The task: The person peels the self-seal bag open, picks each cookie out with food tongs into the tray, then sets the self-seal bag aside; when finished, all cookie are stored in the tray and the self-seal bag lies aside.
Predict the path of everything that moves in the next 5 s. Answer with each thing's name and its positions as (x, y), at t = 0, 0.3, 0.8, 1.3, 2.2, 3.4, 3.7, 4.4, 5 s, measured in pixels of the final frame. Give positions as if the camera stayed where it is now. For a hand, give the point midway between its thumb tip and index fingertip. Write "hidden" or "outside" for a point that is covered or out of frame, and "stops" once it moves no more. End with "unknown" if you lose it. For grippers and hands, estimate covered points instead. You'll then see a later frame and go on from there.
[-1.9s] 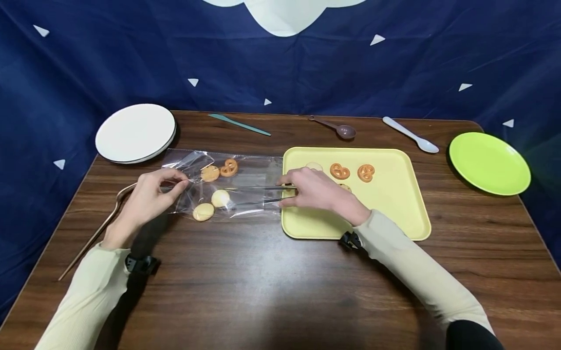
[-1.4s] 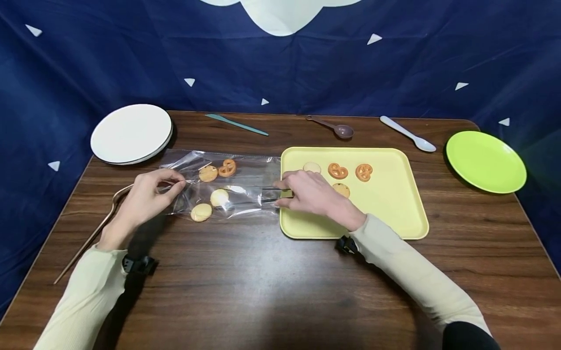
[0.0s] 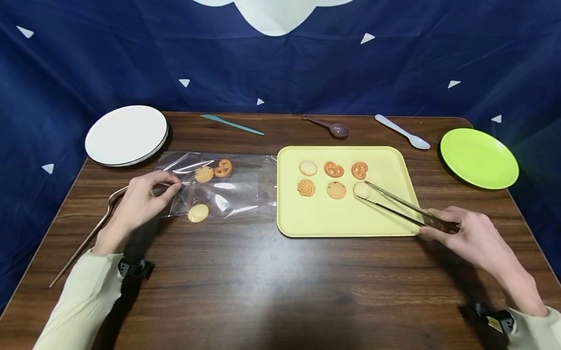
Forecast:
metal food tongs: (408, 211) (409, 208) (336, 195) (280, 182) (266, 176) (326, 188) (355, 212) (364, 215) (295, 189)
pretzel-shaped cookie: (223, 168) (223, 168) (223, 168) (223, 168) (223, 175) (280, 181) (304, 202) (311, 215) (311, 215)
right hand: (418, 221) (418, 222) (344, 203) (286, 188) (274, 179) (338, 195) (363, 220) (373, 224) (300, 195)

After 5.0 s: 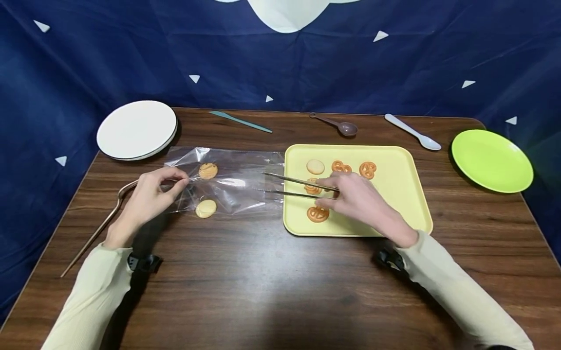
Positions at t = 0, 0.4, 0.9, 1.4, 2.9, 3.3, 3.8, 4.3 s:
metal food tongs: (302, 188) (270, 196) (250, 199) (269, 196) (403, 223) (344, 196) (285, 179) (248, 177)
pale round cookie: (206, 208) (206, 208) (206, 208) (223, 201) (346, 210) stops
right hand: (308, 194) (273, 197) (256, 200) (275, 197) (413, 235) (356, 206) (290, 185) (254, 179)

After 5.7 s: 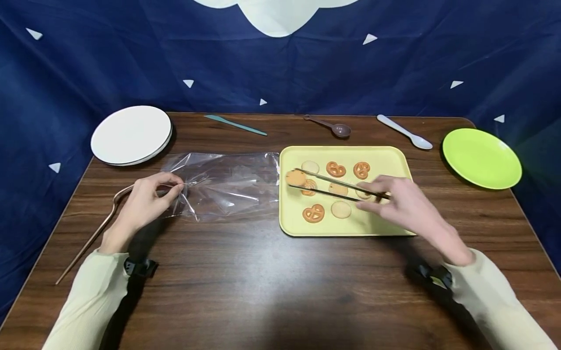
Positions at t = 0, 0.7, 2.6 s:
metal food tongs: (340, 190) (415, 231) hidden
round chocolate chip cookie: (295, 178) (365, 211) (363, 211)
right hand: (351, 196) (427, 244) unknown

